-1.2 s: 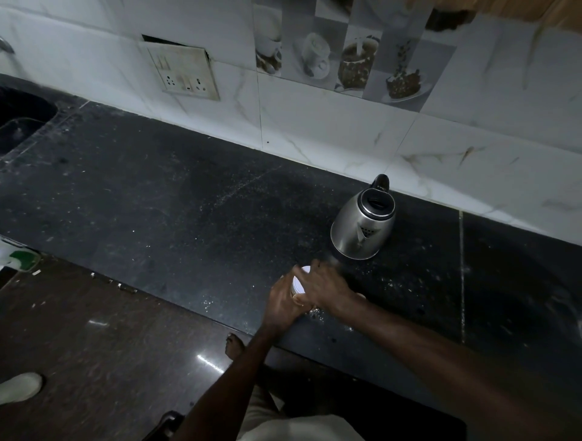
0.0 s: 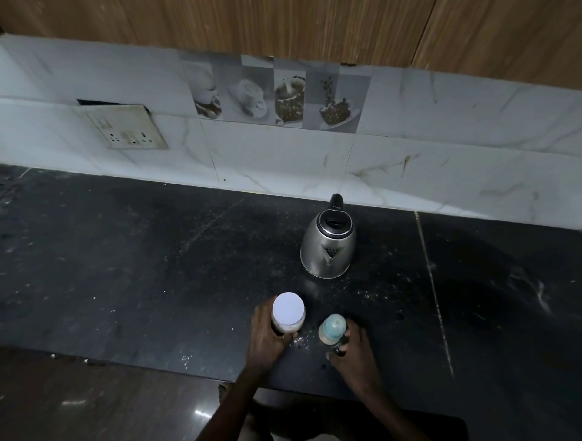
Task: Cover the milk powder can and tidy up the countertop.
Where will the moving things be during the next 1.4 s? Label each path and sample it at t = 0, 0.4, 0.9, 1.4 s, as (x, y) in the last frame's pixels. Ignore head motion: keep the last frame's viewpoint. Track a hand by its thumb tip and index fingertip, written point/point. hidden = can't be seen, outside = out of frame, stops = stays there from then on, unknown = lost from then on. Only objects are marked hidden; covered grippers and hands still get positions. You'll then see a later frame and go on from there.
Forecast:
milk powder can with white lid: (288, 313) (301, 294) (309, 282) (309, 282)
baby bottle with teal cap: (332, 329) (333, 323) (334, 290) (334, 287)
left hand: (299, 336)/(278, 302) (310, 319)/(291, 282) (311, 303)/(295, 273) (311, 304)/(293, 277)
right hand: (326, 361)/(339, 325) (323, 337)/(339, 317) (329, 304)/(342, 289) (327, 299)/(342, 284)

